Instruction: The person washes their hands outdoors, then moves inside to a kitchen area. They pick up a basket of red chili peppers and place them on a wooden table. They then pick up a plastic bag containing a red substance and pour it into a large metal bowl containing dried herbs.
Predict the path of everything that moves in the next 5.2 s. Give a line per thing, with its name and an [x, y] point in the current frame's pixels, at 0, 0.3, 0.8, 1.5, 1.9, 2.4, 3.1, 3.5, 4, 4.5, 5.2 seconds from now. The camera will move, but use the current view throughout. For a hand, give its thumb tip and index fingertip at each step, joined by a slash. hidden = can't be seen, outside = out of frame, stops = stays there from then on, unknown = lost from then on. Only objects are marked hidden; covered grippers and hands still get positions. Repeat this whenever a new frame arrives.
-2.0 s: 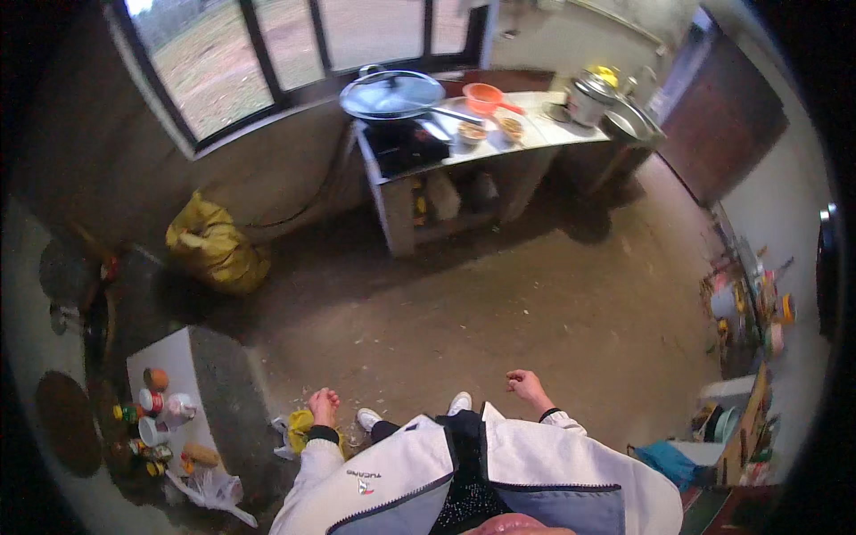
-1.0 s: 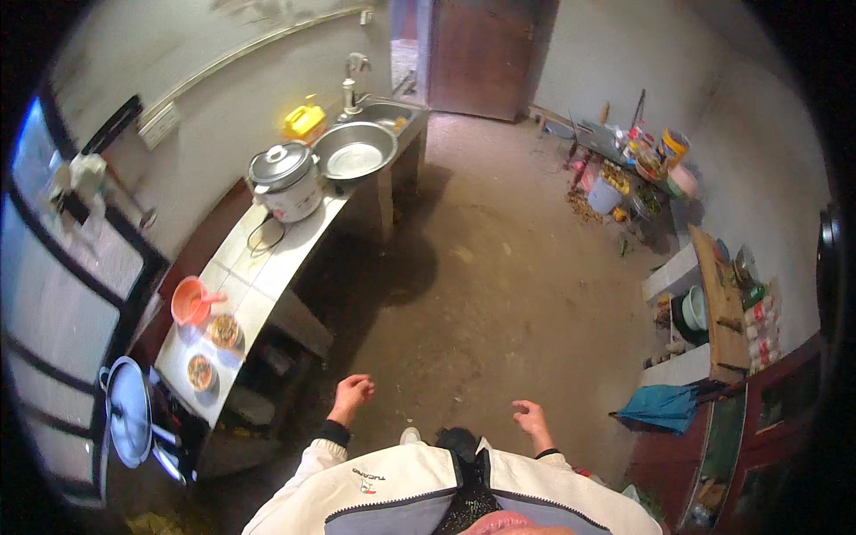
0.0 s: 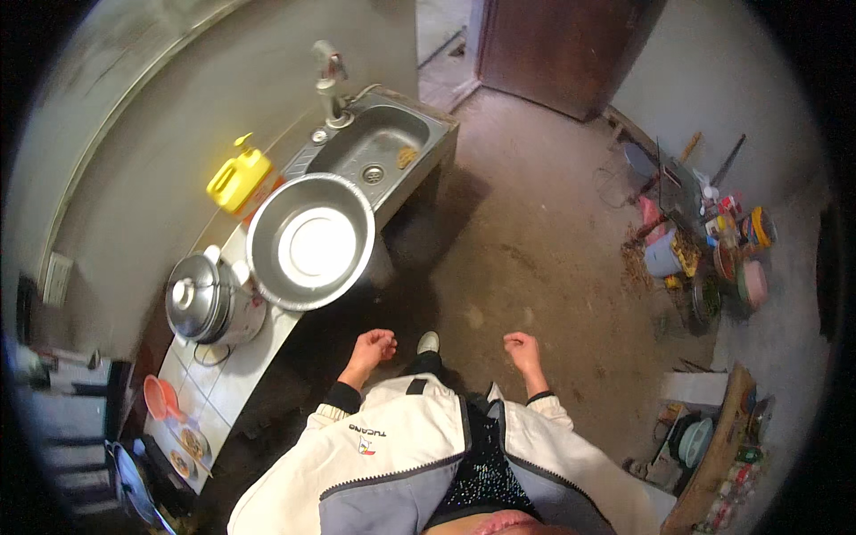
plastic tap handle: hidden hidden hidden hidden hidden hidden [264, 52] [264, 52] [263, 71] [265, 75] [267, 81]
left hand: [389, 337]/[393, 335] [452, 221]/[458, 224] [486, 135]/[488, 140] [469, 39]/[469, 42] [425, 22]/[423, 25] [377, 34]/[377, 37] [318, 42]/[317, 45] [288, 40]/[283, 40] [264, 71]/[260, 75] [263, 69]/[263, 73] [266, 92]/[266, 107]
right hand: [504, 345]/[505, 335] [567, 222]/[540, 216] [561, 122]/[554, 124] [517, 50]/[515, 51] [466, 25]/[462, 25] [395, 14]/[391, 16] [310, 32]/[309, 36] [284, 58]/[284, 60] [265, 96]/[268, 97] [268, 105]/[271, 103] [265, 94]/[272, 106]

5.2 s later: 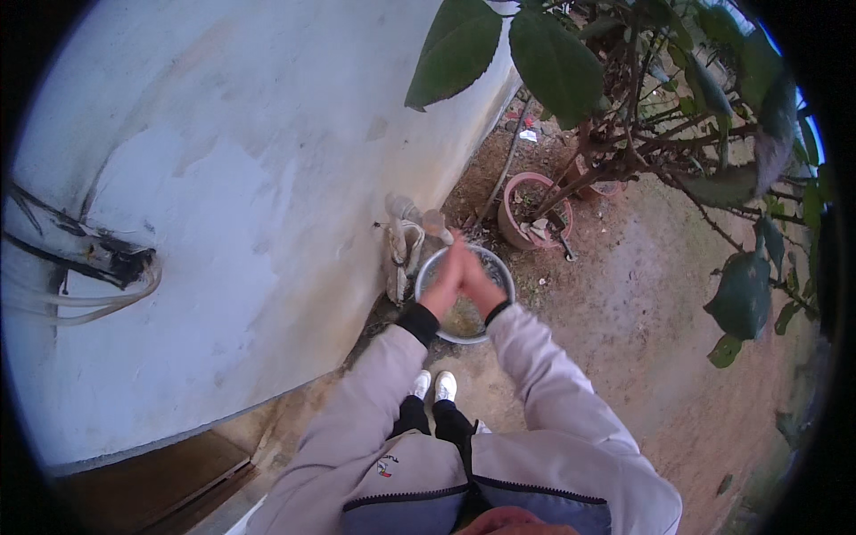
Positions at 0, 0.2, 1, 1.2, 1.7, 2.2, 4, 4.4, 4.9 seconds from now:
right hand: [451, 237]/[442, 239] [445, 238]/[437, 239] [459, 238]/[445, 235] [455, 246]/[448, 239] [456, 236]/[451, 222] [450, 246]/[447, 231] [444, 245]/[435, 246] [446, 244]/[437, 243] [443, 245]/[438, 237]

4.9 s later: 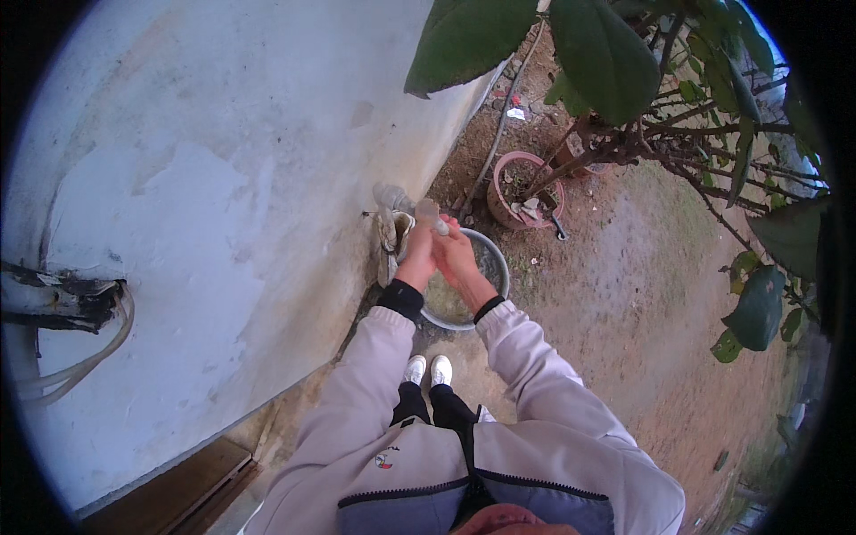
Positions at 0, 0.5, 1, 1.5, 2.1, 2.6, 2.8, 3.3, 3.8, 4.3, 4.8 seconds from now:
plastic tap handle: [427, 211] [427, 211] [427, 211] [427, 211] [427, 211] [427, 211] [427, 211] [421, 206] [433, 195] hidden hidden
left hand: [429, 211]/[441, 219] [464, 238]/[466, 238] [432, 219]/[446, 219] [440, 227]/[452, 224] [426, 222]/[434, 228] [430, 232]/[442, 231] [434, 218]/[445, 217] [450, 254]/[448, 239] [374, 365]/[371, 350] [325, 499]/[319, 498] [265, 487]/[263, 484]
right hand: [436, 233]/[431, 224] [450, 227]/[443, 231] [439, 216]/[431, 216] [444, 224]/[439, 217] [437, 238]/[425, 248] [436, 236]/[432, 240] [447, 209]/[437, 224] [431, 215]/[417, 200] [457, 190]/[446, 166] [427, 372]/[420, 362] [268, 419]/[261, 416]

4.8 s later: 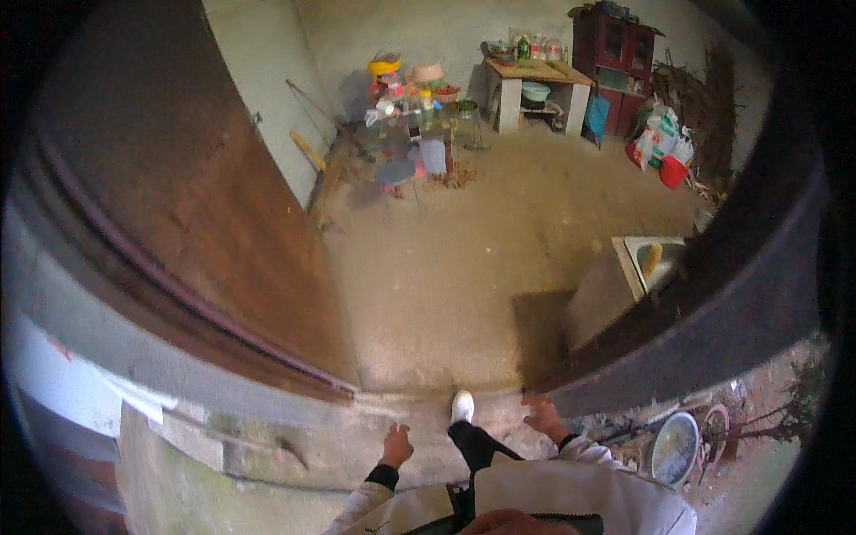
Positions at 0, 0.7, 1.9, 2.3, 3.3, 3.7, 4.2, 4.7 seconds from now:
gray and pink cloth: hidden hidden [732, 232] [732, 232] [728, 186] [644, 185] [653, 198] [659, 184]
left hand: [404, 443]/[406, 438] [454, 285]/[456, 282] [544, 147]/[546, 153] [566, 160]/[565, 162] [642, 197]/[641, 205] [651, 176]/[654, 189] [651, 190]/[658, 201] [647, 187]/[654, 193]
right hand: [526, 416]/[523, 408] [521, 273]/[518, 276] [590, 160]/[583, 159] [618, 195]/[616, 198] [724, 188]/[722, 194] [652, 192]/[648, 198] [659, 208]/[656, 207] [659, 181]/[659, 187]

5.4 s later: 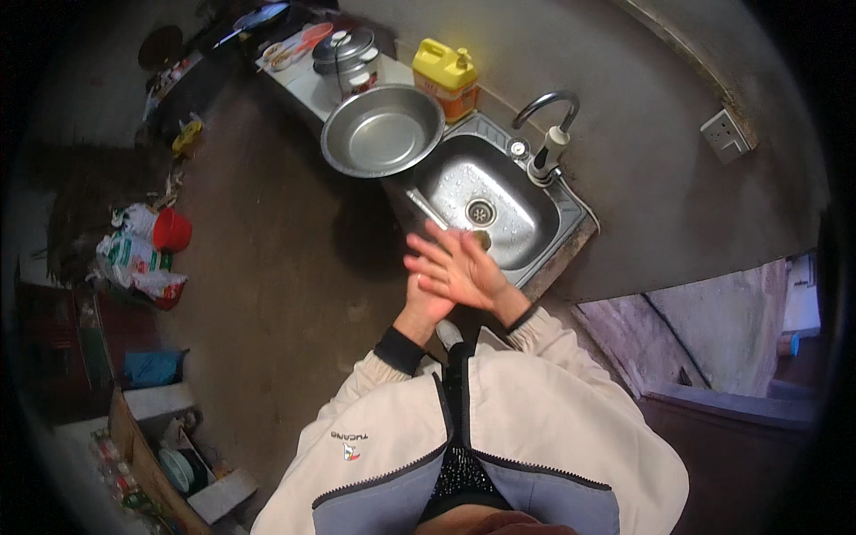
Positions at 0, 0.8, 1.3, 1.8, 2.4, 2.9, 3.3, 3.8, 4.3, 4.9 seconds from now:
gray and pink cloth: [466, 235] [516, 206] [552, 119] hidden hidden hidden hidden hidden hidden hidden
cleaver: hidden hidden hidden [160, 495] [160, 495] [160, 495] [160, 495] [163, 491] [171, 500] [196, 523]
left hand: [425, 244]/[455, 231] [494, 189]/[497, 196] [457, 161]/[459, 159] [346, 399]/[348, 398] [258, 461]/[260, 459] [205, 480]/[208, 479] [195, 493]/[198, 492] [178, 497]/[180, 496] [171, 489]/[172, 484] [188, 507]/[191, 505]
right hand: [462, 232]/[432, 226] [547, 195]/[536, 192] [562, 136]/[556, 131] [387, 271]/[386, 277] [230, 378]/[236, 377] [166, 417]/[168, 415] [153, 464]/[152, 467] [155, 469]/[155, 469] [170, 488]/[173, 485] [139, 450]/[133, 445]

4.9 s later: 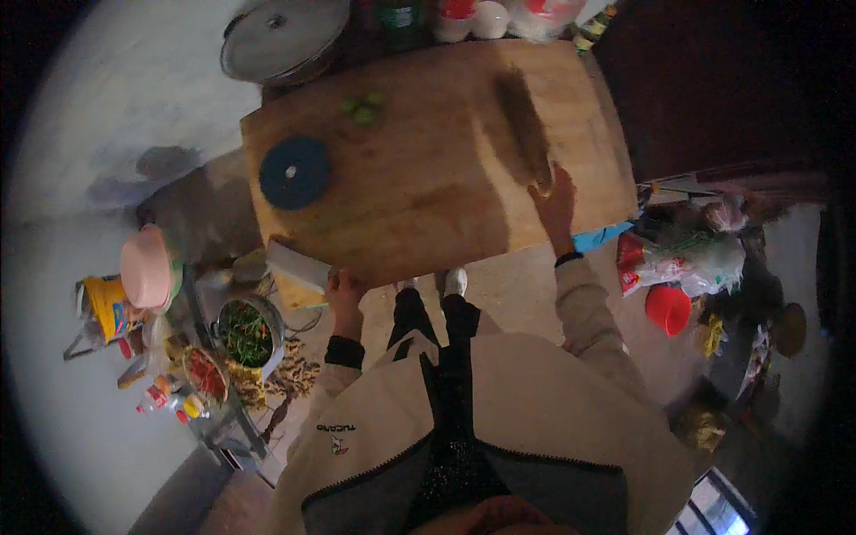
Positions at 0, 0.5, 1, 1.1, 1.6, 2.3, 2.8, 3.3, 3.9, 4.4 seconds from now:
cleaver: [302, 267] [288, 267] [293, 258] [296, 257] [303, 257] [310, 245] stops
straw hand brush: [526, 134] [465, 176] [521, 300] [541, 230] [572, 310] [454, 136] [442, 139] [434, 144] stops
basket of red chili peppers: [205, 374] [205, 374] [205, 374] [205, 374] [205, 374] [205, 374] [205, 374] [204, 370] [203, 379] [299, 347]
left hand: [345, 269]/[349, 270] [322, 276]/[328, 280] [332, 257]/[340, 266] [340, 256]/[346, 266] [349, 260]/[352, 273] [346, 295]/[353, 295] [279, 413]/[283, 409] [220, 389]/[224, 387] [224, 394]/[228, 393] [283, 359]/[289, 354]
right hand: [518, 194]/[536, 173] [480, 249]/[490, 224] [561, 343]/[559, 320] [555, 310]/[554, 289] [563, 304]/[558, 302] [448, 183]/[447, 176] [404, 165]/[401, 152] [236, 337]/[239, 331] [235, 349]/[238, 347] [378, 324]/[380, 320]

